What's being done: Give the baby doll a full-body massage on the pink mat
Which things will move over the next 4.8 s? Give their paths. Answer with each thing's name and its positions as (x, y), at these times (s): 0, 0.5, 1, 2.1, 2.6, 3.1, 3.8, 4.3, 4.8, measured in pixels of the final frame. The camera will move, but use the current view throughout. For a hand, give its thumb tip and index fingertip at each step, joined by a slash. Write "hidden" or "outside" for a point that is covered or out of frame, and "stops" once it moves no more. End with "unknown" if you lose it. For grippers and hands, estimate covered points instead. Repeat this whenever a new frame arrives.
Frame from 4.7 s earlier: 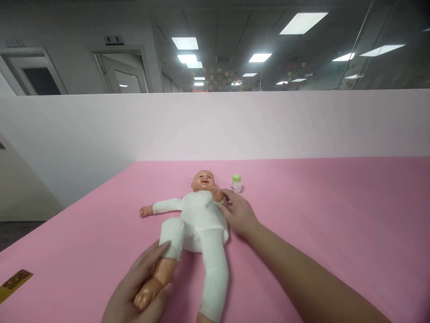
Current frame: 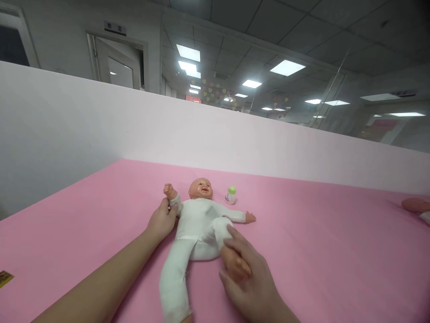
baby doll in white outfit: (198, 228) (198, 232) (199, 236) (199, 237) (199, 237) (199, 234) stops

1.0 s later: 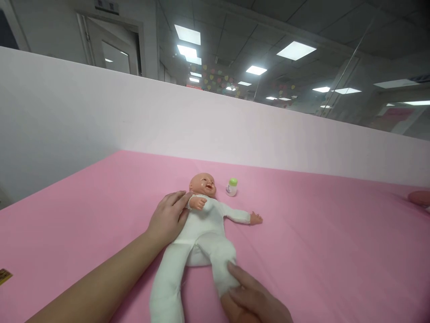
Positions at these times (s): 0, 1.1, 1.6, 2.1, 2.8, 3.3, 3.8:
left hand: (186, 208)/(192, 195) (169, 196)/(169, 196) (176, 199)/(175, 197) (185, 209)/(191, 197) (182, 204)/(185, 198) (171, 198)/(169, 198) (180, 204)/(180, 199)

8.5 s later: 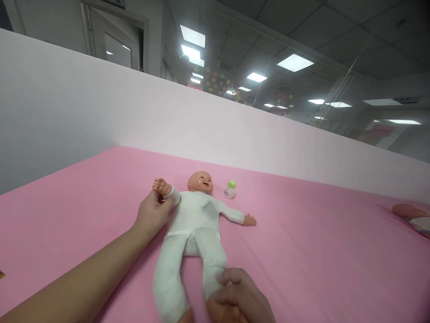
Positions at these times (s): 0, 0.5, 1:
left hand: (173, 197)/(170, 195) (159, 194)/(157, 193) (181, 206)/(185, 195)

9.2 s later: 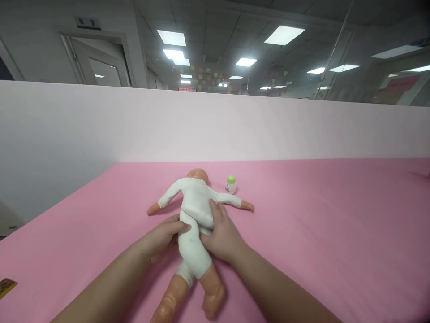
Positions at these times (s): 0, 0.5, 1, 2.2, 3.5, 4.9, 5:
baby doll in white outfit: (196, 214) (199, 215) (199, 215) (197, 223) (198, 229) (199, 236) (199, 236)

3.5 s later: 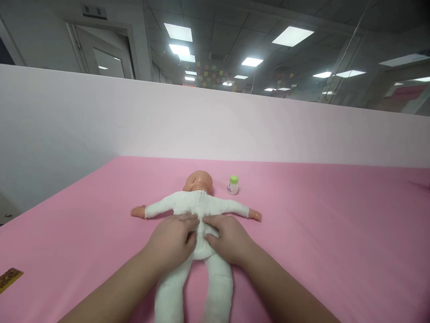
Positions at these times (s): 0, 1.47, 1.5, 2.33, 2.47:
left hand: (195, 234)/(205, 227) (191, 231)/(200, 213) (191, 231)/(199, 211) (191, 231)/(192, 205) (191, 232)/(195, 207)
right hand: (208, 235)/(200, 218) (206, 233)/(202, 211) (206, 233)/(203, 210) (205, 236)/(207, 205) (204, 235)/(204, 206)

